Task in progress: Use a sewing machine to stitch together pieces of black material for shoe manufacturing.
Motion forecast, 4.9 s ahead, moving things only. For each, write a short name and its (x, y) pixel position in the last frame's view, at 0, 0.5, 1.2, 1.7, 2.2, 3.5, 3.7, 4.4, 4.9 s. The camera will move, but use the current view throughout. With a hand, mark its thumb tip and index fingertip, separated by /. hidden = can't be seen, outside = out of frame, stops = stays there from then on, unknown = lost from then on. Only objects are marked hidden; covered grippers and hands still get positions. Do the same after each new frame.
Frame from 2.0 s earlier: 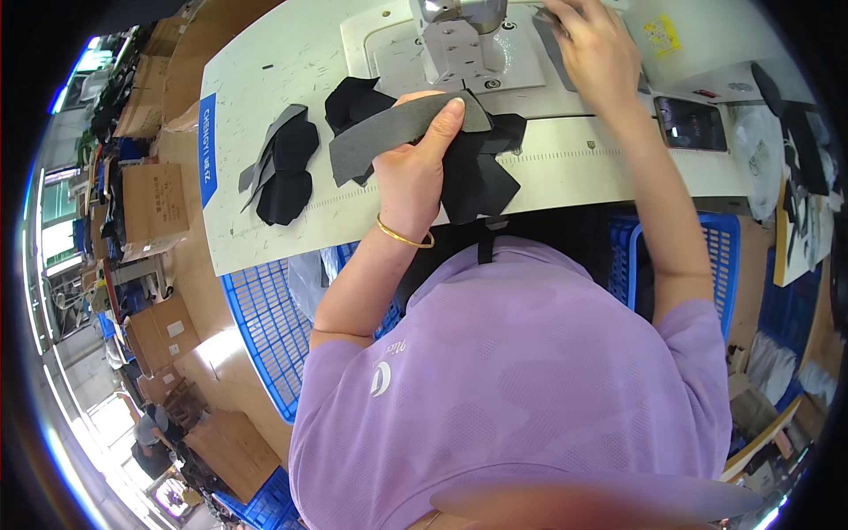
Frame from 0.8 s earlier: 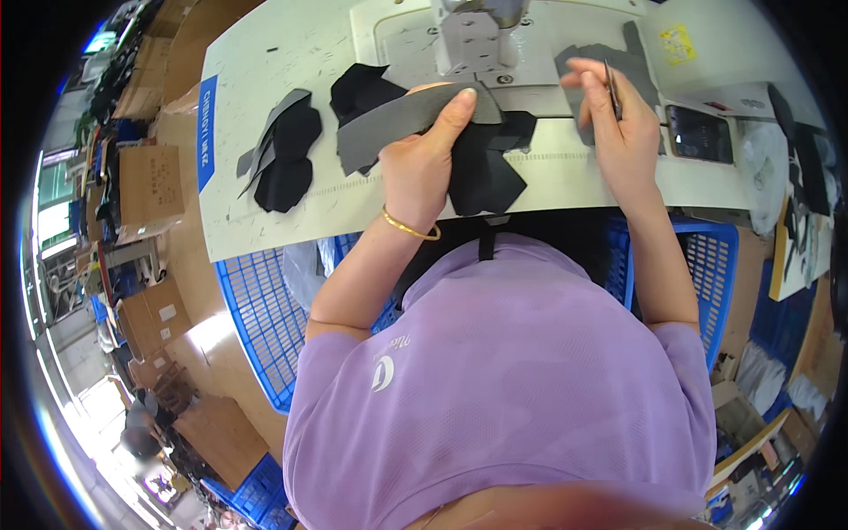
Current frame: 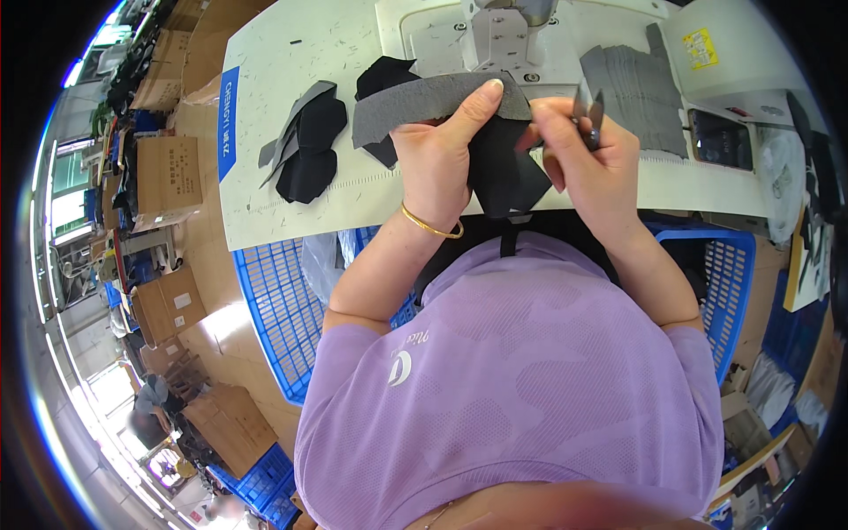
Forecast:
metal thread snips: (588, 122) (577, 129) (563, 13) (561, 5) (557, 3) (535, 9) (525, 10) (519, 40) (524, 99)
curved gray fabric strip: (431, 98) (440, 91) outside outside outside outside outside outside (335, 17)
black angular fabric piece: (498, 156) (499, 154) (462, 33) (457, 21) (442, 30) (426, 6) (425, 4) (430, 3) (388, 69)
left hand: (494, 88)/(491, 91) (499, 85)/(498, 85) outside outside outside outside outside outside (394, 16)/(389, 3)
right hand: (537, 115)/(527, 124) (534, 117)/(535, 121) (513, 13)/(503, 31) (511, 7)/(509, 39) (509, 9)/(500, 36) (494, 15)/(471, 28) (486, 21)/(468, 35) (492, 52)/(470, 69) (517, 97)/(506, 113)

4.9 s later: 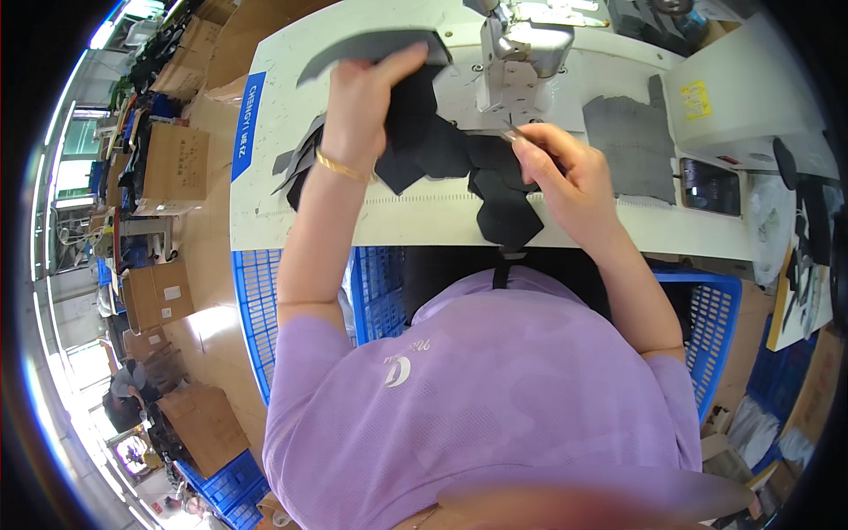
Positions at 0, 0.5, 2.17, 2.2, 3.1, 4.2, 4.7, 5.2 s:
metal thread snips: (527, 142) (504, 159) (510, 154) (510, 154) (537, 168) (610, 125) (632, 98) (553, 151)
curved gray fabric strip: (371, 45) (404, 133) (316, 129) stops
black angular fabric piece: (413, 103) (455, 185) (327, 162) stops
black angular fabric piece: (444, 150) (444, 150) (444, 150) (444, 150) (440, 142) (479, 191) (474, 184) (504, 190)
curved gray fabric strip: hidden hidden hidden hidden hidden (604, 153) (621, 147) (444, 179)
black angular fabric piece: (400, 167) (400, 167) (400, 167) (400, 167) (357, 168) (377, 159) stops
left hand: (422, 52)/(420, 38) (467, 135)/(458, 128) (304, 138)/(284, 141) (300, 137)/(274, 140) (437, 116)/(428, 102) (482, 149)/(480, 151) (472, 137)/(472, 136) (493, 146)/(500, 131)
right hand: (521, 140)/(510, 153) (501, 167)/(530, 170) (493, 155)/(510, 152) (492, 155)/(509, 152) (507, 163)/(508, 137) (604, 113)/(602, 102) (616, 106)/(619, 96) (525, 147)/(534, 141)

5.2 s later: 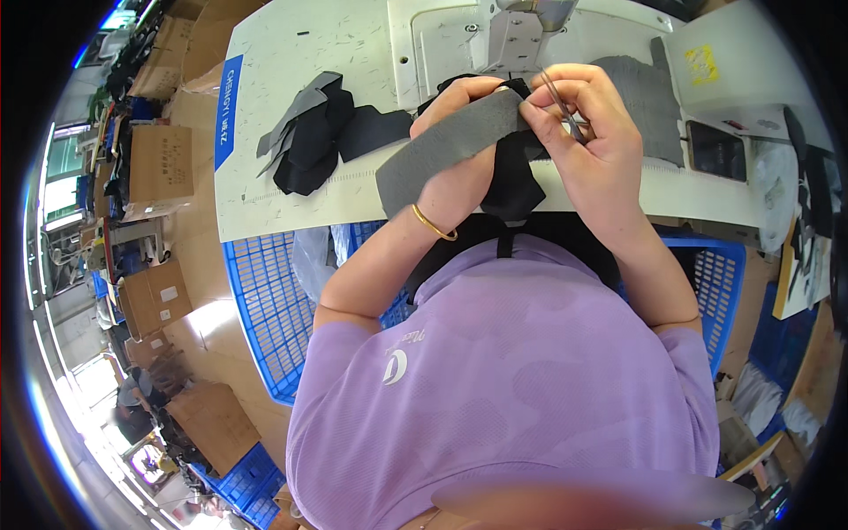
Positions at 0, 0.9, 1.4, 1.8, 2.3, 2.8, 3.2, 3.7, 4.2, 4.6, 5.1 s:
metal thread snips: (563, 109) (565, 103) (568, 99) (567, 128) (568, 116) (567, 54) (566, 7) (559, 10) (570, 12) (567, 10) (553, 8)
black angular fabric piece: (510, 152) (517, 154) (515, 153) (518, 153) (509, 143) (493, 93) (481, 37) (474, 33) (461, 37) (461, 39) (451, 18)
curved gray fabric strip: (444, 143) (449, 109) (440, 120) (438, 122) (433, 103) (428, 33) outside outside outside outside outside
left hand: (496, 106)/(503, 89) (511, 105)/(510, 96) (495, 101)/(501, 100) (501, 95)/(511, 102) (487, 82)/(499, 82) (482, 35)/(487, 60) outside outside outside outside outside
right hand: (532, 105)/(542, 99) (535, 105)/(546, 107) (528, 106)/(541, 106) (537, 125)/(536, 122) (534, 115)/(534, 115) (529, 54)/(524, 62) (531, 9)/(522, 27) (525, 11)/(513, 25) (539, 18)/(519, 33) (535, 6)/(514, 36) (519, 10)/(495, 21)

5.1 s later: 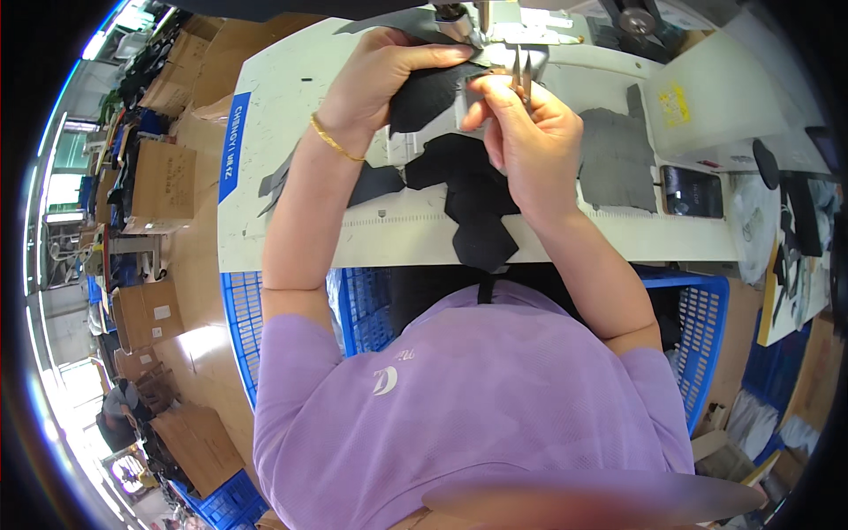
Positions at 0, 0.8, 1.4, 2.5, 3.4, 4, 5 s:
metal thread snips: (522, 77) (506, 94) (511, 108) (487, 149) (374, 189) hidden (572, 112)
black angular fabric piece: (427, 97) (427, 79) (429, 79) (436, 215) (318, 184) (311, 191) (311, 191)
curved gray fabric strip: (404, 20) (400, 15) (397, 14) (394, 155) (296, 162) stops
black angular fabric piece: (376, 183) (376, 183) (376, 183) (376, 183) (348, 188) (441, 208) (452, 222)
left hand: (458, 52)/(466, 40) (452, 37)/(465, 17) (455, 26)/(466, 10) (449, 168)/(449, 156) (323, 184)/(304, 168) (449, 179)/(447, 166) (459, 167)/(456, 165)
right hand: (491, 81)/(470, 92) (481, 104)/(464, 110) (489, 115)/(469, 128) (477, 164)/(491, 150) (382, 183)/(371, 174) (550, 144)/(536, 125) (560, 118)/(575, 106)

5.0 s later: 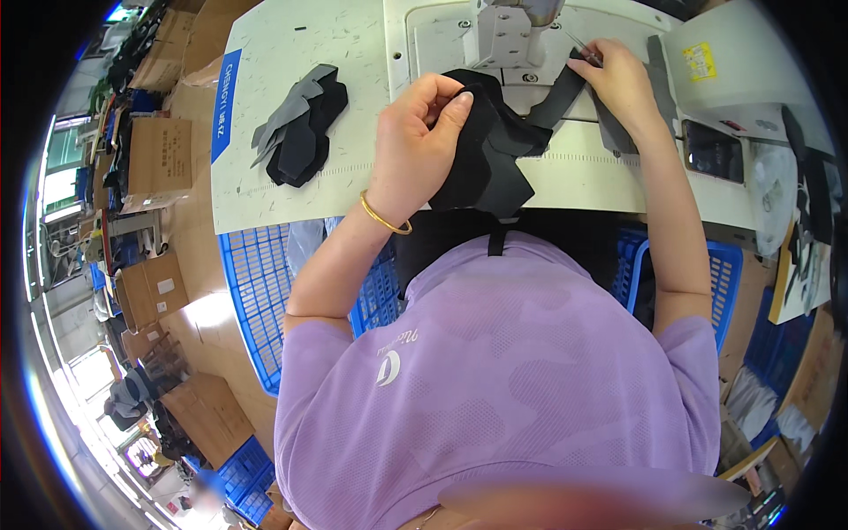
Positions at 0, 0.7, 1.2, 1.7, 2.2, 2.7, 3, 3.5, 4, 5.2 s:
metal thread snips: (588, 54) (553, 87) (554, 78) (561, 88) (569, 79) (554, 93) (563, 106) (560, 112) (564, 108) (555, 7)
black angular fabric piece: (464, 152) (502, 158) (495, 160) (485, 165) (478, 164) (492, 164) (487, 146) (492, 145) (494, 137) (463, 15)
curved gray fabric strip: (558, 98) (469, 159) (464, 150) (450, 167) (445, 129) (433, 127) (425, 119) (424, 99) (421, 103) outside
left hand: (469, 98)/(465, 97) (493, 88)/(493, 88) (493, 88)/(497, 84) (484, 86)/(490, 92) (484, 86)/(484, 89) (494, 118)/(500, 94) (483, 88)/(486, 82) (480, 85)/(485, 81) (480, 79)/(487, 82) outside
right hand: (575, 59)/(591, 49) (510, 100)/(517, 95) (517, 95)/(524, 91) (518, 114)/(520, 110) (513, 95)/(513, 86) (507, 86)/(522, 96) (523, 89)/(523, 92) (514, 108)/(516, 112) (516, 103)/(518, 108) (517, 3)/(508, 31)

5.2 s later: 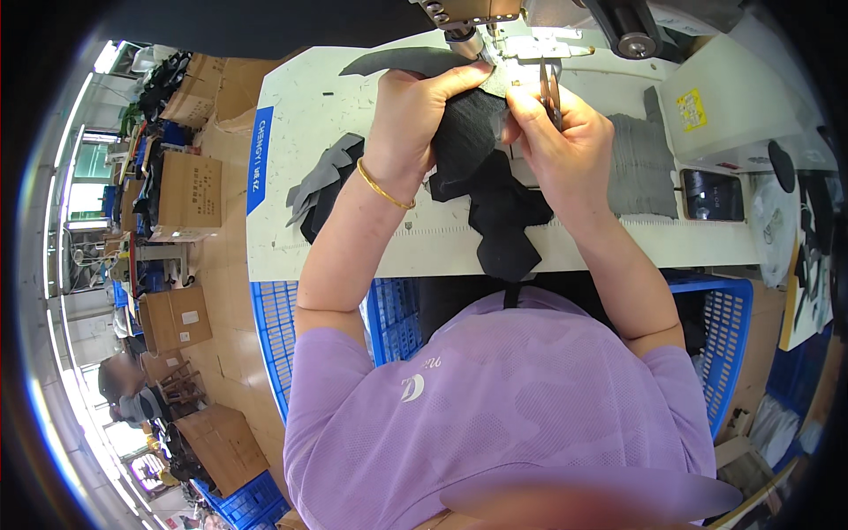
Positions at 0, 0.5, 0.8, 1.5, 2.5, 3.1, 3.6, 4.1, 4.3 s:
metal thread snips: (550, 95) (549, 96) (543, 93) (554, 92) (540, 101) (517, 118) (504, 123) (519, 172) (503, 169)
black angular fabric piece: (466, 132) (467, 132) (460, 127) (465, 139) (442, 96) (442, 92) (446, 90) (421, 140) (438, 189)
curved gray fabric strip: (417, 60) (415, 58) (415, 51) (423, 61) (413, 38) hidden hidden (368, 93) (374, 149)
left hand: (484, 70)/(482, 72) (485, 67)/(487, 65) (478, 62)/(480, 61) (482, 81)/(489, 72) (466, 48)/(476, 37) (462, 50)/(476, 36) (462, 51)/(476, 40) (413, 89)/(410, 80) (424, 139)/(417, 128)
right hand: (517, 96)/(511, 122) (519, 93)/(514, 130) (512, 88)/(505, 126) (522, 94)/(518, 128) (509, 109)/(497, 123) (493, 131)/(482, 143) (486, 142)/(475, 155) (505, 180)/(503, 179) (492, 178)/(512, 160)

